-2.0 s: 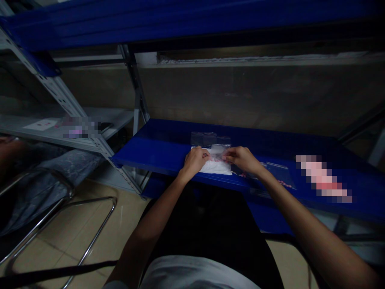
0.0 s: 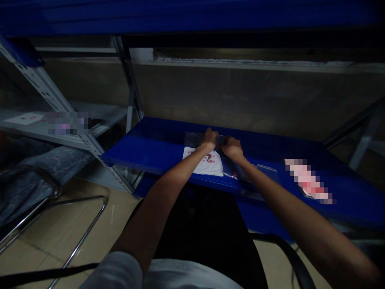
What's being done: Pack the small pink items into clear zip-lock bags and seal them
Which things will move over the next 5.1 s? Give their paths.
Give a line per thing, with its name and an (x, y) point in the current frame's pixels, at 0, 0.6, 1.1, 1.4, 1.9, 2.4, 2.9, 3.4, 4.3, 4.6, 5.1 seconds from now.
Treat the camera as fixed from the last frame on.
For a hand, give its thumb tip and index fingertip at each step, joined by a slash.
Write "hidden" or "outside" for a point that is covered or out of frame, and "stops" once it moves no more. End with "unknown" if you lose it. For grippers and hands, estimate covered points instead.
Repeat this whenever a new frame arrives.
clear zip-lock bag: hidden (251, 173) (255, 172) (242, 158) (221, 159) (216, 163) (216, 163) (217, 162) (219, 164) (216, 162) (213, 162)
right hand: (220, 145)/(223, 142) (252, 169)/(257, 168) (267, 162)/(266, 176) (241, 164)/(241, 162) (224, 159)/(223, 160) (220, 160)/(218, 165) (220, 154)/(222, 161) (217, 155)/(217, 159) (223, 157)/(221, 164) (222, 159)/(222, 167) (219, 159)/(222, 167)

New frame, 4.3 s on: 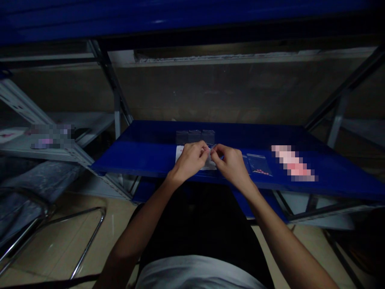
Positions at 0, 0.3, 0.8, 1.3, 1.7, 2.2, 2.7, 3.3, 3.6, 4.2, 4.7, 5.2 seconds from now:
clear zip-lock bag: (209, 158) (206, 156) (204, 158) (203, 155) (202, 154) (201, 152) (189, 154) (189, 154) (190, 155) (188, 155) (189, 151) (192, 148)
left hand: (207, 150)/(209, 153) (199, 147)/(205, 147) (196, 151)/(208, 151) (197, 151)/(204, 147) (196, 152)/(203, 147) (189, 148)/(194, 145) (183, 160)/(184, 156) (181, 160)/(184, 160) (181, 160)/(184, 161) (181, 161)/(183, 161) (180, 159)/(184, 160) (182, 157)/(185, 157)
right hand: (213, 151)/(212, 158) (212, 153)/(213, 161) (209, 153)/(212, 161) (206, 158)/(210, 153) (206, 156)/(209, 153) (210, 152)/(214, 149) (197, 149)/(192, 152) (198, 151)/(189, 150) (195, 154)/(190, 147) (187, 150)/(187, 145) (190, 151)/(192, 143) (197, 153)/(197, 155)

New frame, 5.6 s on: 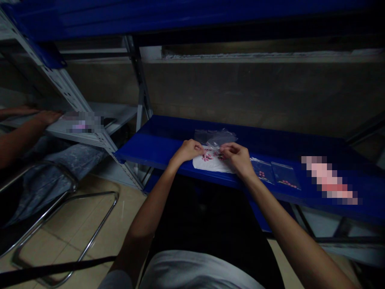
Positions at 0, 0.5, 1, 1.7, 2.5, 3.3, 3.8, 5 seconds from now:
clear zip-lock bag: (219, 142) (218, 147) (208, 137) (203, 135) stops
clear zip-lock bag: hidden hidden hidden hidden (244, 166) (241, 159) (232, 158) (231, 162)
left hand: (205, 153)/(205, 152) (210, 149)/(210, 149) (204, 139)/(196, 126) (194, 134)/(199, 132) (245, 159)/(246, 158) (235, 155)/(238, 152) (237, 154)/(230, 154) (235, 155)/(230, 157)
right hand: (220, 150)/(221, 148) (225, 147)/(226, 143) (212, 142)/(215, 135) (205, 136)/(207, 132) (257, 171)/(256, 167) (244, 156)/(244, 158) (232, 154)/(230, 158) (231, 158)/(229, 160)

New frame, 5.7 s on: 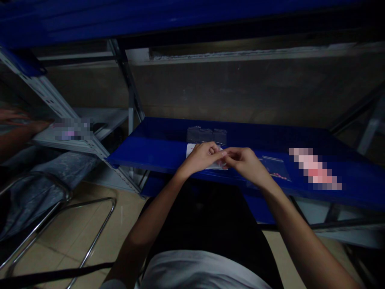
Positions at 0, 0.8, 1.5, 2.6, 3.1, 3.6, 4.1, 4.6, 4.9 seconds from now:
clear zip-lock bag: (221, 159) (221, 159) (220, 159) (219, 152) (218, 152) (218, 153) (218, 152) (216, 150) (213, 153)
left hand: (228, 154)/(220, 157) (221, 151)/(219, 156) (221, 152)/(219, 158) (212, 149)/(214, 140) (205, 151)/(212, 143) (209, 152)/(212, 145) (209, 152)/(213, 144) (201, 148)/(208, 144) (206, 159)/(208, 156)
right hand: (220, 158)/(217, 159) (221, 159)/(219, 161) (224, 158)/(224, 165) (225, 150)/(223, 149) (224, 154)/(226, 152) (224, 151)/(224, 151) (221, 156)/(226, 154) (223, 149)/(227, 149) (220, 150)/(218, 154)

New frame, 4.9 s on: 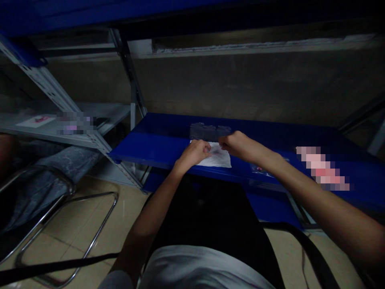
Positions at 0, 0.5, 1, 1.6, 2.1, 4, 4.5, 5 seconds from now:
clear zip-lock bag: (217, 149) (216, 148) (218, 150) (219, 148) (226, 136) (210, 130) stops
clear zip-lock bag: (260, 169) (260, 169) (260, 169) (260, 169) (260, 169) (260, 169) (256, 160) (242, 150)
left hand: (210, 155)/(211, 153) (209, 152)/(210, 154) (210, 151)/(210, 151) (209, 150)/(210, 146) (217, 143)/(216, 144) (255, 154)/(255, 156) (246, 150)/(249, 151) (249, 154)/(245, 150)
right hand: (224, 147)/(222, 151) (223, 147)/(218, 146) (223, 157)/(223, 156) (223, 153)/(223, 155) (220, 146)/(223, 143) unknown

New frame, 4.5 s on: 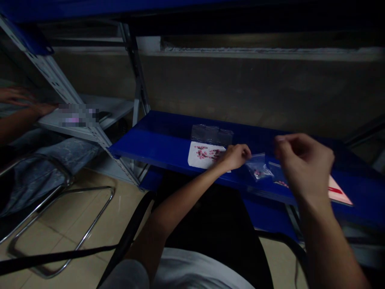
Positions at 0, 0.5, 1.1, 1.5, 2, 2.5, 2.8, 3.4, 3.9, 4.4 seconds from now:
clear zip-lock bag: (258, 167) (247, 157) (236, 156) (236, 157) (234, 157) (233, 159) (234, 158) (234, 149) stops
left hand: (248, 155)/(251, 157) (250, 159)/(247, 156) (239, 160)/(234, 155) (238, 156)/(233, 157) (232, 154)/(233, 157) (228, 152)/(227, 153) (227, 151)/(235, 153) (223, 147)/(235, 145) (224, 150)/(232, 145) (223, 153)/(230, 147)

